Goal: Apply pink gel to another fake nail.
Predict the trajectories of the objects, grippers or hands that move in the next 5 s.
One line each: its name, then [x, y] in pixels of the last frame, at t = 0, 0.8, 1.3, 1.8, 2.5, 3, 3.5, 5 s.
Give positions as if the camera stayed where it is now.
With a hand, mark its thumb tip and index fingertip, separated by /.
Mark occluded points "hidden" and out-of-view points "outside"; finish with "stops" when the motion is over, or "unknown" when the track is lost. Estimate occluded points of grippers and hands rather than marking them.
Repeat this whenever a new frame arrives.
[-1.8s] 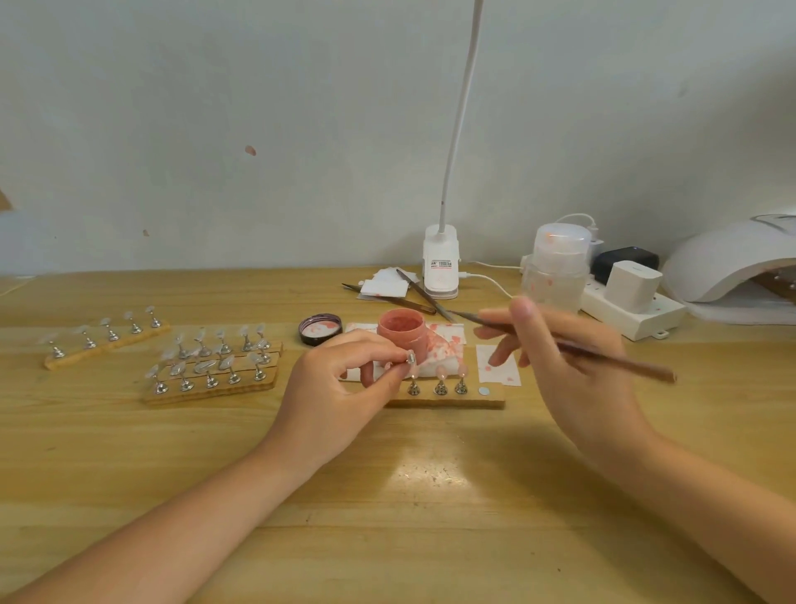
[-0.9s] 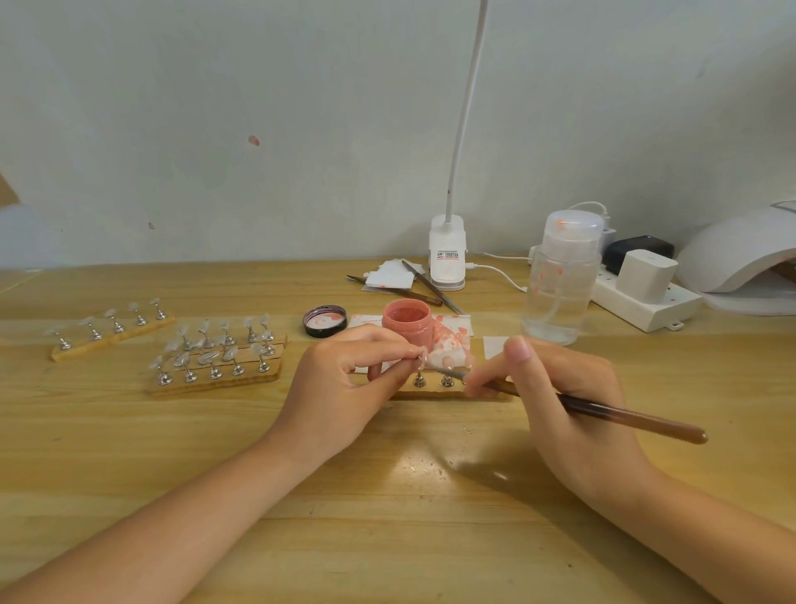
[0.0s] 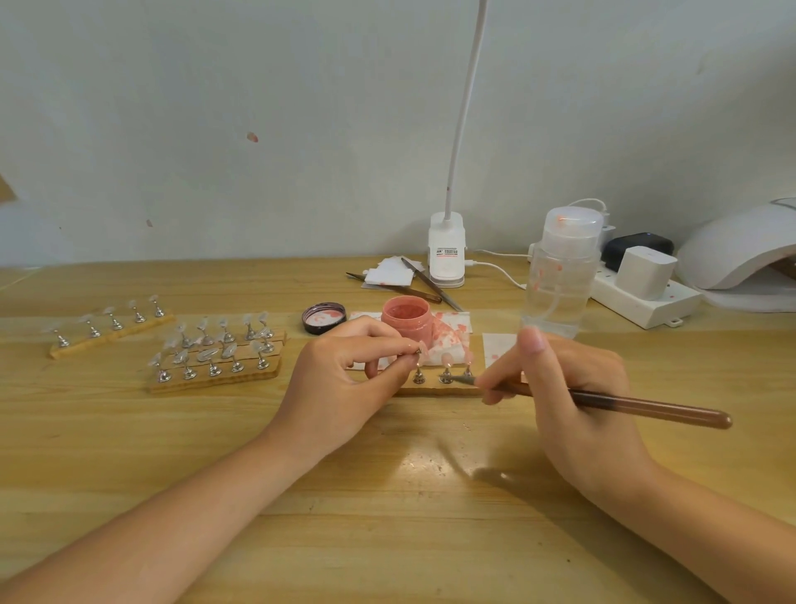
brown-handled nail brush: [585, 399] [568, 400] [566, 400] [542, 406] [563, 416] [549, 410] [543, 395] [545, 399]
left hand: [416, 359]/[431, 341] [414, 359]/[429, 343] [421, 353]/[420, 351] [418, 357]/[420, 347] [417, 358]/[421, 351] stops
right hand: [531, 322]/[472, 374] [508, 329]/[460, 379] [509, 333]/[464, 358] [492, 342]/[447, 368] [500, 343]/[451, 380] [478, 351]/[448, 380] [492, 336]/[446, 364] [494, 336]/[451, 377]

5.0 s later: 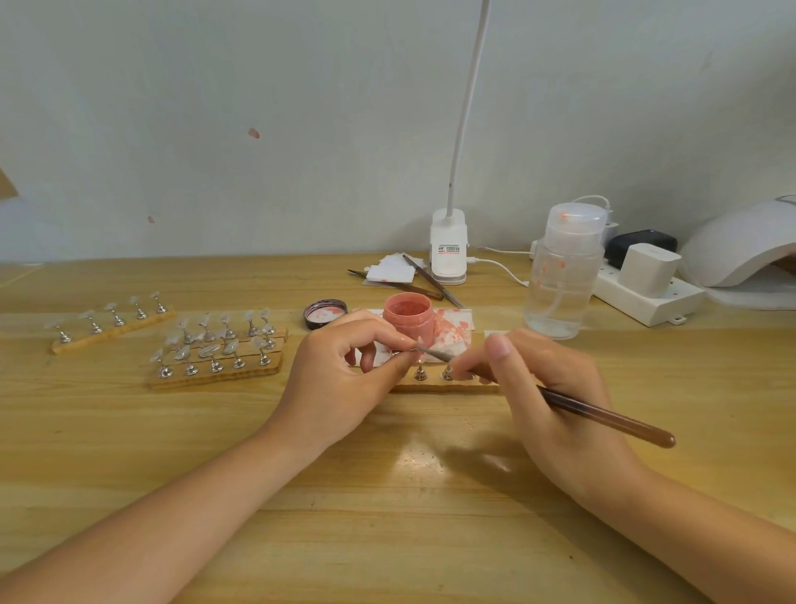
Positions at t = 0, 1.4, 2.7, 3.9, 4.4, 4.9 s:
brown-handled nail brush: [549, 396] [552, 394] [579, 396] [561, 408] [551, 377] [511, 384]
fake nail on metal stand: [420, 346] [422, 342] [422, 343] [418, 346] [428, 359] [437, 371]
left hand: [418, 357]/[422, 351] [418, 348]/[436, 332] [420, 348]/[433, 336] [421, 352]/[423, 342] [433, 367]/[439, 359] [438, 383]/[451, 363]
right hand: [497, 332]/[454, 373] [500, 330]/[450, 362] [528, 318]/[463, 366] [509, 329]/[449, 382] [479, 329]/[453, 335] [426, 372]/[429, 361]

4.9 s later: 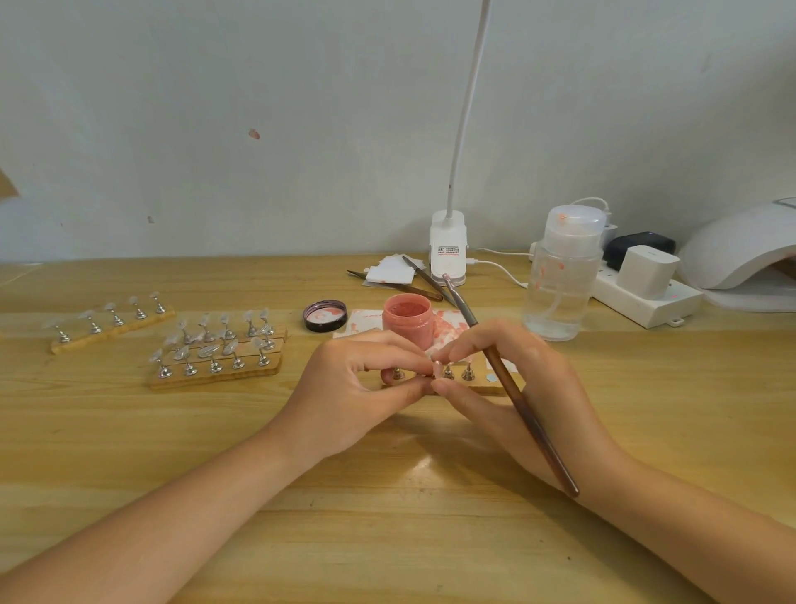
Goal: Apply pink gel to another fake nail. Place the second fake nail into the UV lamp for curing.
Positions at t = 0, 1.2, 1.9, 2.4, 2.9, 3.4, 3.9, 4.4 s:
brown-handled nail brush: [510, 385] [565, 363] [554, 396] [538, 413] stops
wooden nail holder strip: [448, 381] [446, 382] [445, 372] [444, 361] [466, 347] outside outside outside
fake nail on metal stand: [437, 372] [494, 369] [492, 355] [495, 343] [556, 318] outside outside outside
left hand: [437, 384]/[450, 364] [423, 389]/[405, 351] [418, 380]/[394, 341] [414, 372]/[387, 332] [450, 368]/[407, 315] outside/[793, 231] outside outside
right hand: [425, 373]/[428, 362] [504, 346]/[499, 340] [528, 354]/[483, 335] [506, 366]/[463, 354] [700, 354]/[744, 392] outside outside outside

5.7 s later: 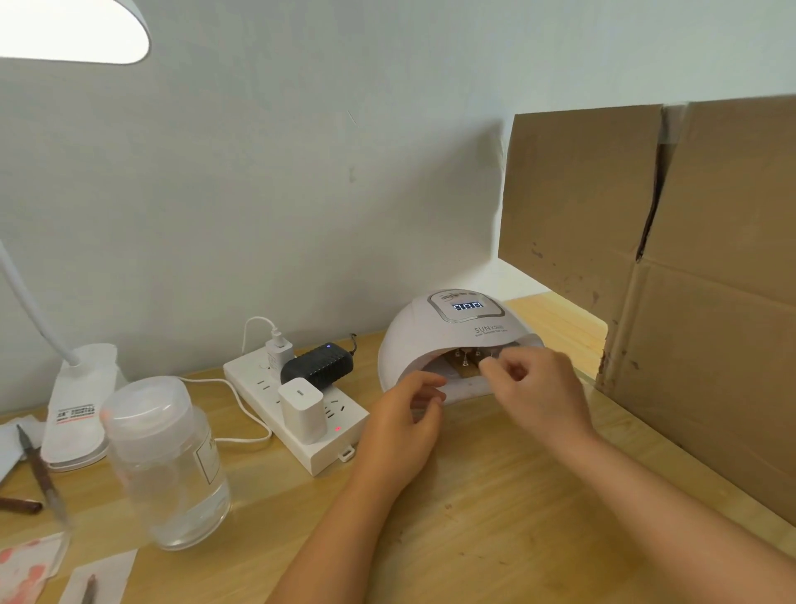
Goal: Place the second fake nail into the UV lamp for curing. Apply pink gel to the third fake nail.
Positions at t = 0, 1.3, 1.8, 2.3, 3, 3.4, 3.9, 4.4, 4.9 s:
brown-handled nail brush: [90, 592] [90, 592] [90, 592] [90, 592] outside outside [81, 547] [94, 548] [13, 561]
wooden nail holder strip: [479, 366] hidden [458, 375] [458, 375] hidden hidden hidden hidden hidden
left hand: [437, 395]/[453, 381] [432, 376]/[435, 384] [404, 437]/[388, 460] unknown
right hand: [481, 356]/[503, 393] [498, 255]/[468, 268] [367, 232]/[299, 324] outside outside outside outside [15, 479]/outside outside

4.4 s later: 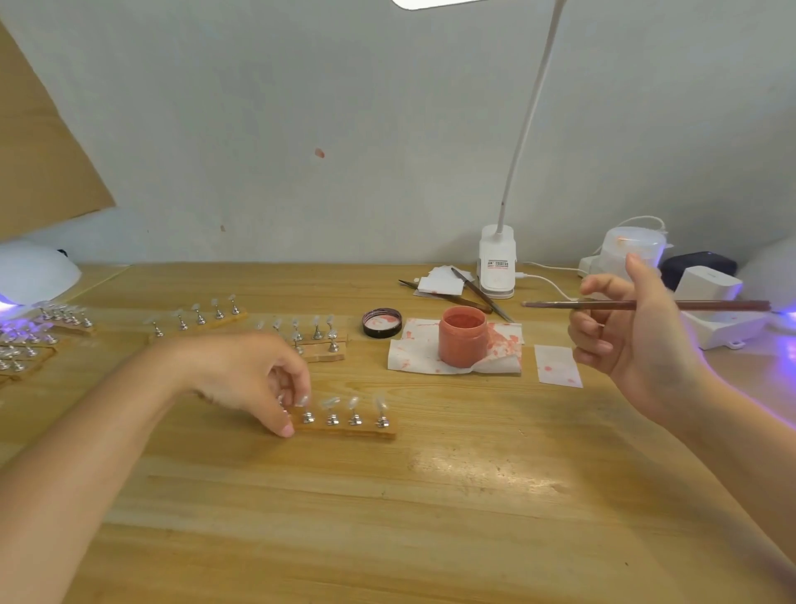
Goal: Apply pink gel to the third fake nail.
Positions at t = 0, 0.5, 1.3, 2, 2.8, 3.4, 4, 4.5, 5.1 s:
brown-handled nail brush: [647, 305] [628, 289] [488, 270] [539, 261] [558, 256] [581, 391] [584, 404] stops
wooden nail holder strip: [333, 427] [492, 396] [495, 379] [497, 385] [499, 383] [492, 388] stops
fake nail on metal stand: [284, 406] [438, 382] [446, 370] [447, 366] [447, 364] [451, 368] [459, 371] stops
left hand: [297, 437]/[309, 412] [459, 402]/[457, 378] [465, 389]/[459, 364] [455, 377]/[461, 368] [454, 377]/[460, 372] [457, 380]/[461, 374] [463, 381]/[468, 373] stops
right hand: [619, 249]/[579, 293] [562, 246]/[576, 280] [436, 276]/[478, 292] [493, 245]/[523, 278] [517, 232]/[539, 275] [522, 334]/[484, 354] [529, 346]/[484, 384] [522, 350]/[482, 387] [521, 347]/[482, 383]

